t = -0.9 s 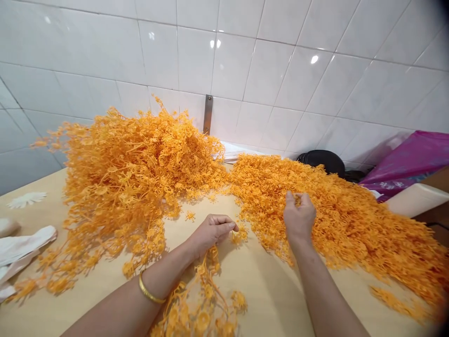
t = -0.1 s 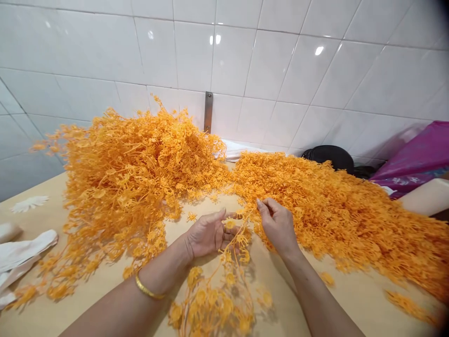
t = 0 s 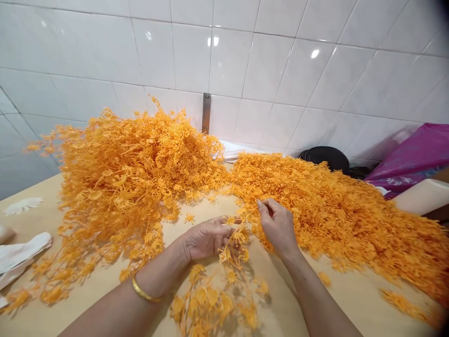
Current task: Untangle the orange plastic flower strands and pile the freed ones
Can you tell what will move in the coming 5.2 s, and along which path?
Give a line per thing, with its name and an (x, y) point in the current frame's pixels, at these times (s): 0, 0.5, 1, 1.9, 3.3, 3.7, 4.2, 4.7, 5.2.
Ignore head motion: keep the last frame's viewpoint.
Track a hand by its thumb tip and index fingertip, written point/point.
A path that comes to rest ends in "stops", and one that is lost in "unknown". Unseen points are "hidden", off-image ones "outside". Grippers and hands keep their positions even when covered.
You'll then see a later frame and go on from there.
tangled orange plastic flower strand: (217, 288) (197, 292) (200, 294) (209, 299) (203, 299) (204, 300) (200, 296) (210, 291) (202, 245)
left hand: (233, 229)/(241, 224) (240, 233)/(238, 242) (240, 230)/(238, 235) (246, 222)/(251, 228) (247, 238)/(240, 248) (249, 231)/(246, 243) (220, 204)/(239, 234) (222, 203)/(233, 217) (193, 238)/(202, 211)
right hand: (259, 204)/(262, 217) (242, 214)/(238, 213) (240, 221)/(236, 219) (262, 198)/(264, 204) (240, 214)/(239, 219) (262, 198)/(260, 202) (268, 199)/(262, 192) (245, 213)/(242, 220) (259, 206)/(259, 217)

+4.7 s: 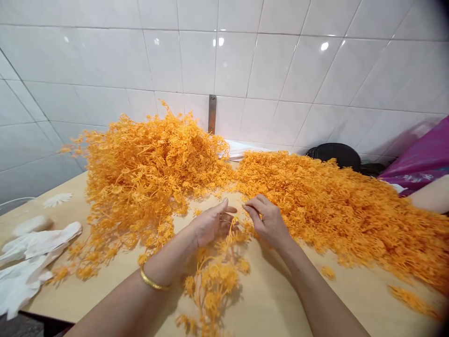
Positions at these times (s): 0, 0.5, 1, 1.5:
tangled orange plastic flower strand: (216, 276) (209, 236) (206, 206) (201, 196)
left hand: (227, 198)/(238, 211) (201, 229)/(208, 205) (240, 221)/(234, 235) (225, 190)/(224, 190)
right hand: (249, 207)/(246, 214) (262, 200)/(263, 211) (250, 208)/(259, 221) (253, 203)/(256, 203)

